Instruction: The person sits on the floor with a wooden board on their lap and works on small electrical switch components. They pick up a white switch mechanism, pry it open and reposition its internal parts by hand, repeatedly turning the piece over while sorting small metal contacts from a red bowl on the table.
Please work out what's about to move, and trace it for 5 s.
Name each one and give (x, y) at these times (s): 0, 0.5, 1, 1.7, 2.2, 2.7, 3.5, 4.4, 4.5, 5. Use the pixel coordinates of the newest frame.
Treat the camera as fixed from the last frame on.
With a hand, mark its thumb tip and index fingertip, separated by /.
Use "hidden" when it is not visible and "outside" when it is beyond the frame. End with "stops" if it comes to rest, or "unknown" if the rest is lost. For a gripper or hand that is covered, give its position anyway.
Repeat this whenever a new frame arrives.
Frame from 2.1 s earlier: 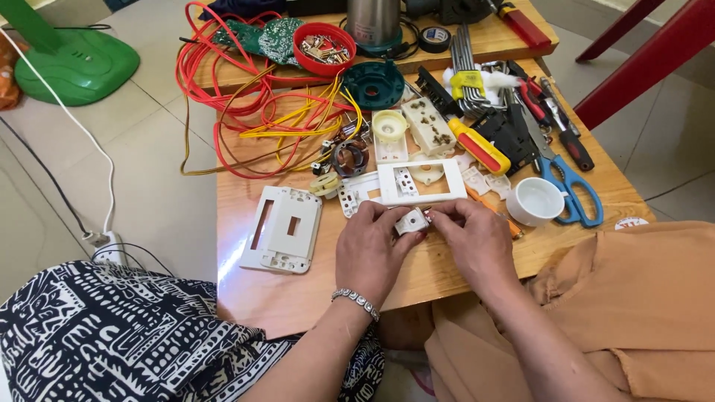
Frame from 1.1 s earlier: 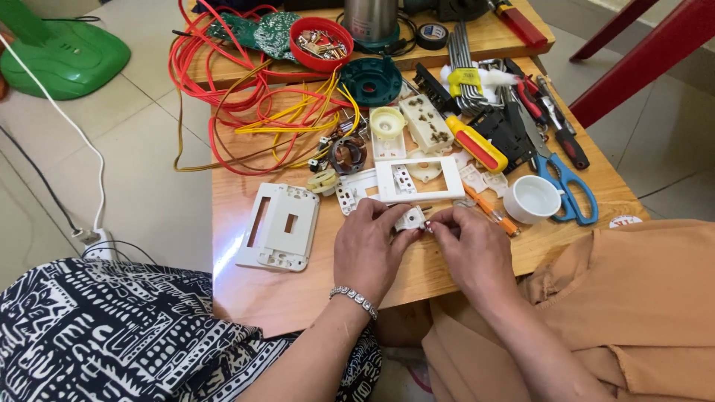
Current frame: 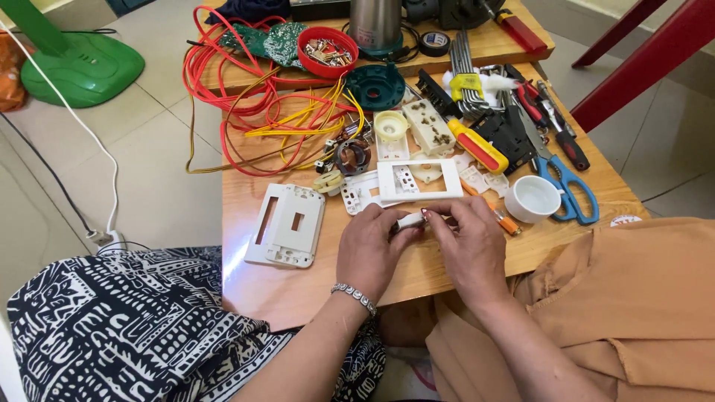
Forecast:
right hand: (432, 215)/(430, 210) (414, 223)/(413, 216) (407, 225)/(405, 218) (405, 225)/(408, 223) (436, 216)/(431, 213) (413, 222)/(414, 218) (436, 217)/(430, 210) (429, 223)/(431, 219) stops

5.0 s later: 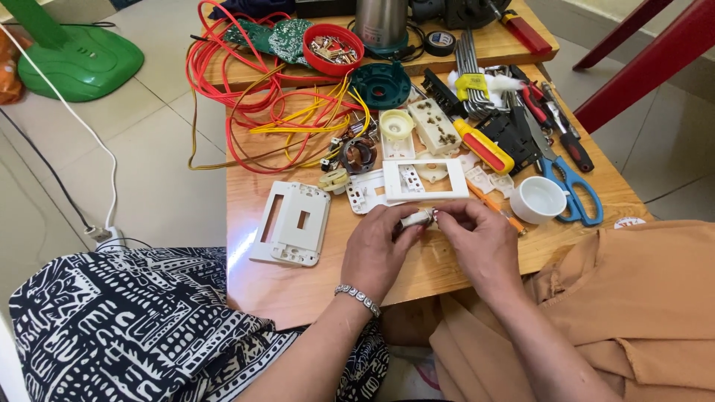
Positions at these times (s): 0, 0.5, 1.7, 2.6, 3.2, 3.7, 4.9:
right hand: (442, 220)/(439, 214) (434, 222)/(431, 219) stops

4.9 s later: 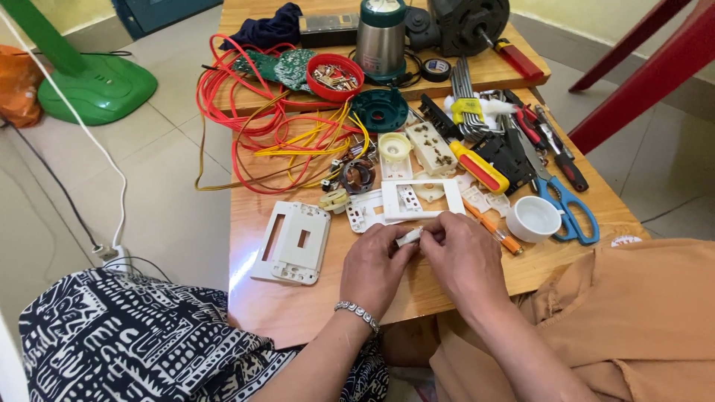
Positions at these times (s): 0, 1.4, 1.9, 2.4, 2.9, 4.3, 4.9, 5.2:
left hand: (413, 248)/(410, 237) (415, 249)/(412, 237) (426, 256)/(416, 230) stops

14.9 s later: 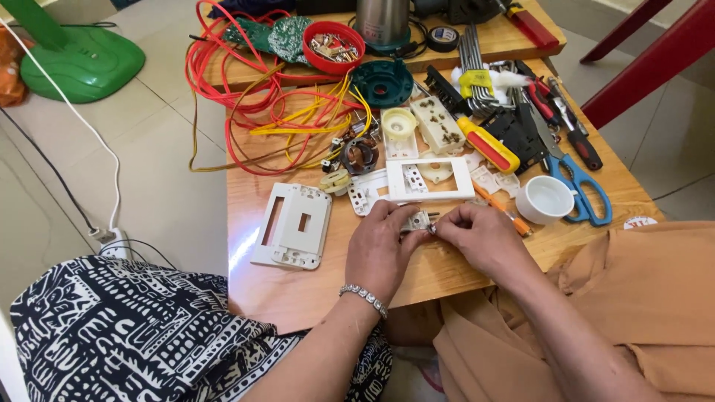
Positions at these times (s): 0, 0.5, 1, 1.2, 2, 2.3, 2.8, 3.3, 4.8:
right hand: (436, 230)/(442, 234) (436, 225)/(440, 230) (433, 221)/(438, 225) (432, 217)/(438, 221) (433, 217)/(438, 221) (431, 215)/(435, 217) (435, 205)/(433, 206) (434, 222)/(436, 225) (433, 212)/(437, 213)

